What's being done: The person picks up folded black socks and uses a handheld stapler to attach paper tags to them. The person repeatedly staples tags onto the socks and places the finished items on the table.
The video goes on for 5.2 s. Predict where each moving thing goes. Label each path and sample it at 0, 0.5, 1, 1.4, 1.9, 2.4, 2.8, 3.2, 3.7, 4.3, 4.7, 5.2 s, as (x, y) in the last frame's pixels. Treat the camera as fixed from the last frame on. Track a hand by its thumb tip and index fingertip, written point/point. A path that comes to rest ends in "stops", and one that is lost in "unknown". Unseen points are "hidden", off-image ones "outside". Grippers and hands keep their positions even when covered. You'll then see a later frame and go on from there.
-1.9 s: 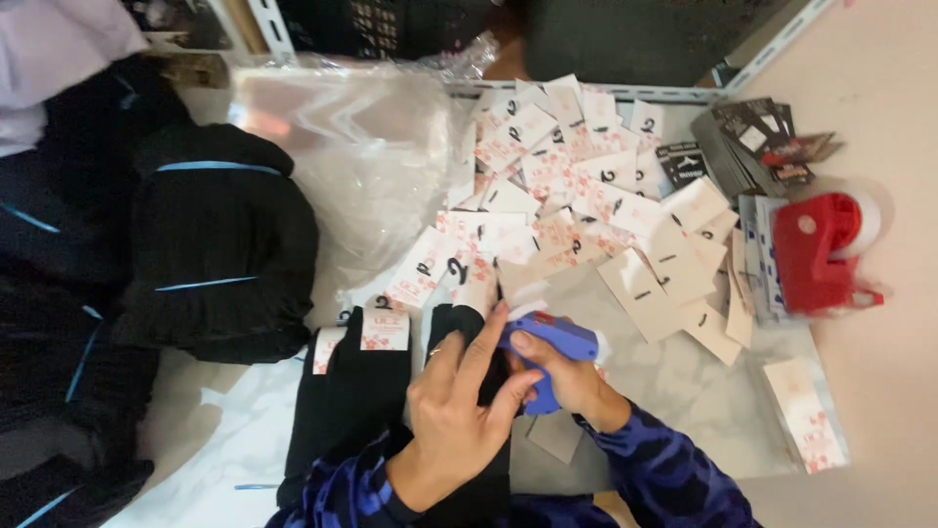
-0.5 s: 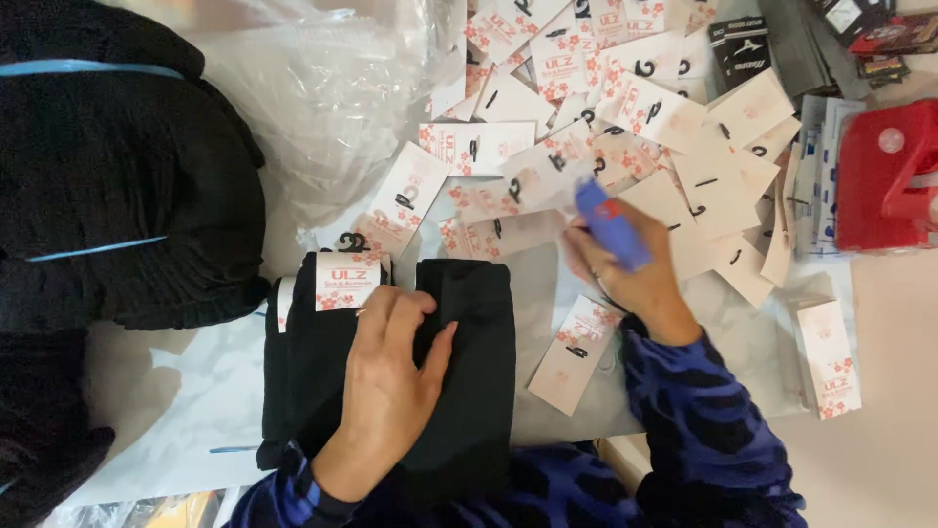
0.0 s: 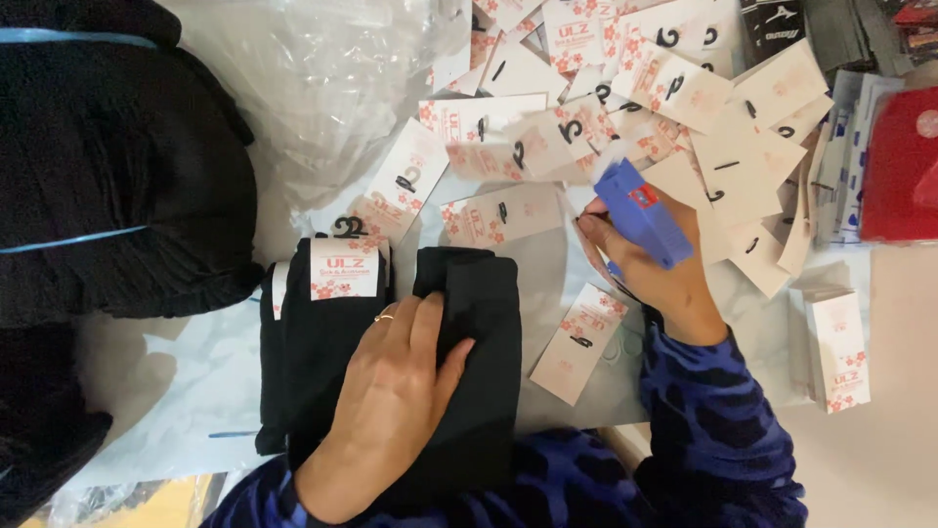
blue tagging gun: (642, 217) (751, 280) (661, 426) (689, 389) (580, 420) (564, 388) (598, 438) (582, 381) (583, 408) (581, 366) (604, 392) (528, 204)
folded black socks: (478, 359) (484, 378) (494, 485) outside outside outside hidden hidden hidden hidden hidden (336, 524)
white floral paper tag: (589, 235) (639, 311) (556, 461) (555, 433) (457, 309) (488, 321) (515, 452) (485, 408) (480, 414) (498, 427) (483, 401) (339, 328)
clear plastic fastener strip: hidden (801, 231) (594, 492) (649, 376) (484, 409) (486, 355) (517, 433) (533, 327) (508, 358) (521, 329) (539, 379) hidden
left hand: (470, 343)/(438, 314) (457, 398)/(439, 367) (498, 394)/(517, 330) (499, 413)/(504, 361) (435, 331)/(422, 312) (462, 362)/(441, 343) (500, 437)/(516, 400) (489, 402)/(494, 367) (459, 398)/(473, 381) (494, 414)/(499, 395) (460, 385)/(457, 365) (401, 338)/(362, 307)
right hand: (588, 218)/(596, 215) (637, 268)/(654, 257) (612, 378)/(626, 377) (561, 404)/(614, 338) (514, 411)/(546, 391) (504, 385)/(523, 374) (528, 436)/(553, 413) (538, 396)/(532, 412) (554, 439)/(542, 391) (543, 369)/(539, 397) (567, 415)/(576, 402) (512, 226)/(520, 209)

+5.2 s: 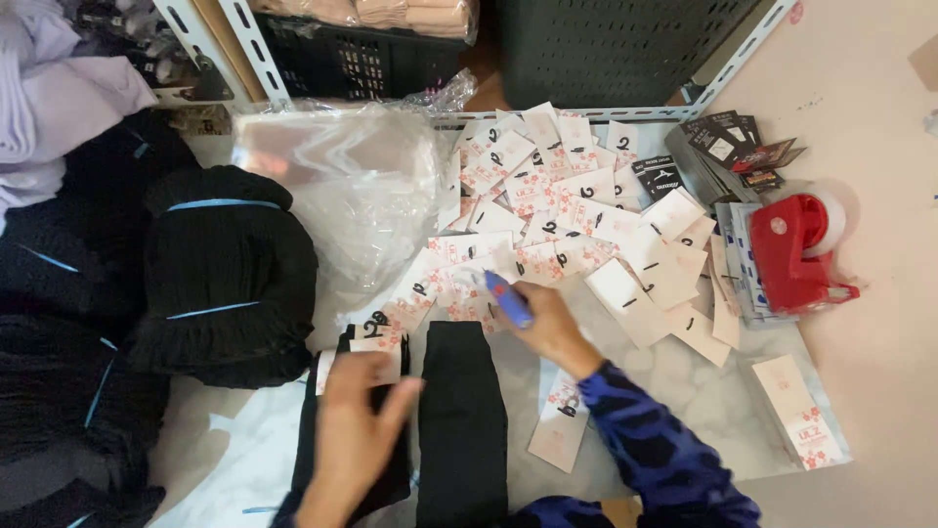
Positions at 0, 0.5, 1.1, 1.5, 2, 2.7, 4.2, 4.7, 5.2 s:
blue tagging gun: (507, 299) (570, 282) (589, 299) (603, 361) (561, 347) (530, 395) (525, 384) (519, 379) (528, 371)
folded black socks: (378, 433) (322, 441) stops
folded black socks: (463, 418) (463, 418) (472, 403) (487, 395) (471, 414) (452, 405) (452, 416) stops
white floral paper tag: hidden (531, 283) (537, 291) (532, 345) (508, 381) (454, 323) (455, 316) (455, 312) (459, 309)
clear plastic fastener strip: hidden hidden hidden (588, 400) (519, 332) (473, 382) (486, 360) (470, 352) (482, 344)
left hand: (416, 383)/(389, 362) (458, 398)/(442, 370) (467, 418)/(459, 394) (481, 384)/(458, 335) (485, 403)/(485, 351) (440, 352)/(434, 355) (434, 351)/(422, 333) (438, 348)/(432, 333) (446, 353)/(441, 334)
right hand: (497, 314)/(502, 304) (540, 288)/(543, 285) (547, 299)/(552, 296) (588, 339)/(549, 325) (502, 375)/(531, 326) (490, 397)/(512, 393) (481, 379)/(496, 387) (480, 373)/(486, 371) (482, 365)/(507, 379)

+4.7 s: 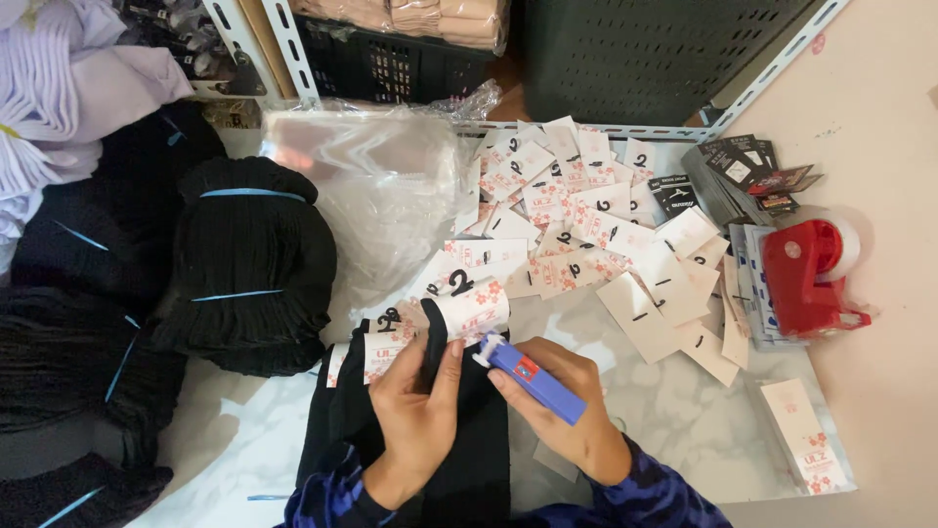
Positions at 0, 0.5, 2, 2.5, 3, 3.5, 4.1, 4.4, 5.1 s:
blue tagging gun: (533, 378) (543, 371) (543, 368) (540, 367) (543, 373) (547, 364) (543, 373) (551, 364) (552, 370)
white floral paper tag: (473, 309) (479, 306) (489, 296) (489, 297) (482, 298) (467, 306) (475, 310) (477, 309) (471, 298)
clear plastic fastener strip: (487, 349) (499, 342) (508, 342) (501, 344) (499, 351) (506, 342) (499, 349) (508, 329) (508, 346)
left hand: (456, 344)/(450, 329) (465, 347)/(461, 329) (468, 328)/(460, 318) (459, 327)/(447, 314) (500, 365)/(484, 315) (465, 354)/(482, 324) (461, 342)/(461, 311) (466, 342)/(413, 287) (454, 327)/(446, 311)
right hand: (495, 371)/(500, 369) (499, 362)/(521, 378) (502, 359)/(532, 376) (498, 354)/(518, 368) (505, 367)/(508, 359) (508, 353)/(515, 386) (510, 380)/(512, 376) (516, 376)/(538, 371) (511, 369)/(522, 353)

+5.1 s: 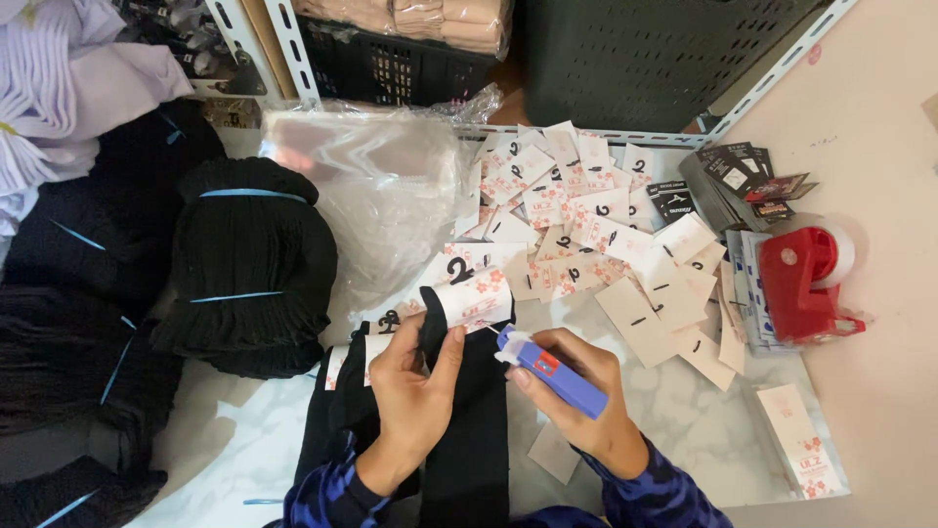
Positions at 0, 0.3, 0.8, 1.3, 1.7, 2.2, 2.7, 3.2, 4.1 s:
blue tagging gun: (555, 374) (547, 364) (560, 378) (545, 359) (605, 340) (559, 351) (552, 369) (563, 397) (576, 394)
folded black socks: (475, 399) (483, 403) (492, 417) (491, 416) (486, 355) (552, 419) (556, 420) (526, 402) (514, 382)
white floral paper tag: (475, 301) (492, 309) (490, 311) (481, 297) (480, 276) (593, 386) (586, 402) hidden hidden
clear plastic fastener strip: (511, 349) (506, 332) (508, 368) (521, 307) (576, 290) (562, 313) (631, 302) (635, 327) (644, 377)
left hand: (457, 330)/(450, 313) (475, 345)/(474, 346) (489, 353)/(508, 329) (490, 342)/(499, 309) (473, 303)/(489, 302) (584, 389)/(571, 389) (578, 399)/(580, 362) (581, 428)/(555, 421) (605, 407)/(592, 382)
right hand: (515, 373)/(525, 356) (506, 355)/(500, 368) (517, 369)/(537, 386) (526, 340)/(514, 376) (597, 332)/(600, 311) (575, 312)/(549, 286) (630, 306)/(689, 276) (569, 344)/(560, 344) (648, 375)/(639, 373)

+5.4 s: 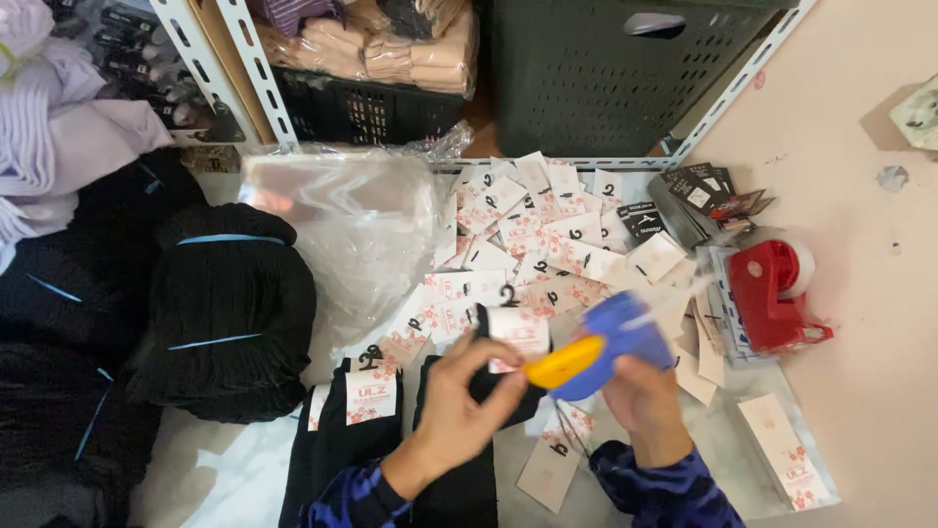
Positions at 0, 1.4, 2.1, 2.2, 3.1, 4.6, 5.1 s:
blue tagging gun: (608, 346) (555, 413) (545, 376) (546, 384) (545, 383) (604, 294) (584, 315)
folded black socks: (495, 389) (471, 413) (474, 427) (479, 427) (474, 432) (329, 460) (329, 460)
folded black socks: (454, 491) hidden hidden hidden hidden (460, 453) (461, 454)
white floral paper tag: (517, 336) (493, 336) (477, 322) (479, 321) (488, 326) (342, 384) (342, 384)
white floral paper tag: hidden hidden hidden hidden hidden (553, 306) (534, 335)
clear plastic fastener strip: (667, 301) (499, 392) (490, 344) (489, 354) (511, 338) hidden (562, 264)
left hand: (520, 374)/(519, 366) (503, 386)/(508, 348) (472, 362)/(477, 335) (473, 363)/(476, 335) (486, 380)/(496, 346) (447, 429)/(448, 405) (448, 440)/(433, 429)
right hand: (613, 359)/(599, 321) (515, 406)/(515, 397) (523, 377)/(512, 399) (518, 395)/(521, 395) (527, 369)/(515, 405) (565, 302)/(568, 301) (541, 320)/(542, 315)

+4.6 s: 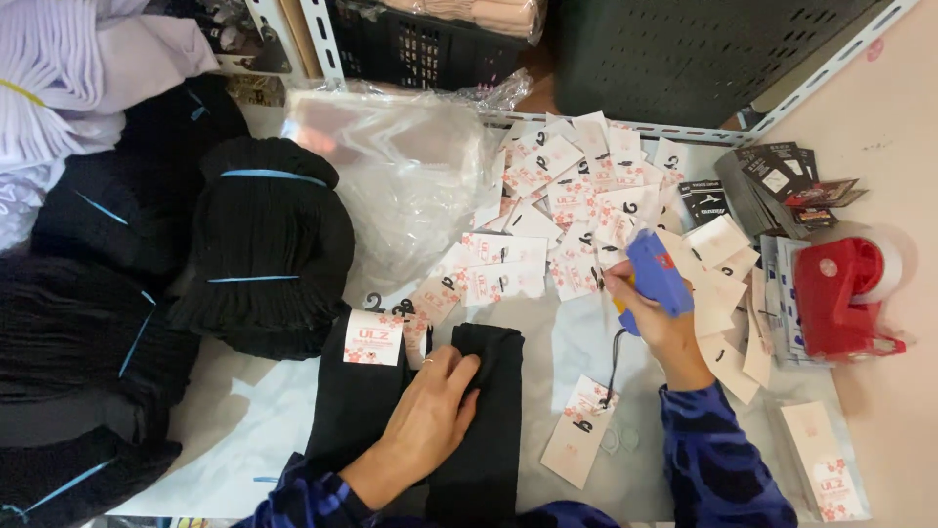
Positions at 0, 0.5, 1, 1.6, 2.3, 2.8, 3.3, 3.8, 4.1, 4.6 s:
blue tagging gun: (657, 276) (634, 296) (610, 357) (599, 351) (570, 388) (537, 375) (554, 389) (549, 392) (559, 392) (566, 394)
folded black socks: (484, 418) (483, 417) (490, 381) (493, 388) (475, 392) (487, 408) (502, 430) (496, 440) stops
white floral paper tag: (598, 282) (576, 310) (536, 346) (539, 366) (481, 316) (497, 308) (491, 324) (495, 328) stops
clear plastic fastener strip: hidden (618, 238) (576, 310) (541, 297) (497, 357) (482, 340) (500, 372) (483, 353) (494, 356) (500, 354)
left hand: (474, 393)/(477, 370) (471, 402)/(458, 390) (484, 390)/(498, 328) (499, 380)/(491, 343) (464, 342)/(458, 324) (476, 355)/(473, 336) (509, 379)/(500, 345) (505, 362)/(499, 345) (510, 371)/(499, 348) (513, 374)/(498, 351)
right hand: (611, 279)/(615, 279) (586, 296)/(587, 291) (545, 341)/(546, 326) (532, 374)/(568, 328) (524, 384)/(543, 376) (502, 367)/(523, 376) (520, 385)/(521, 408) (516, 410)/(521, 370) (520, 401)/(544, 396) (522, 391)/(535, 382)

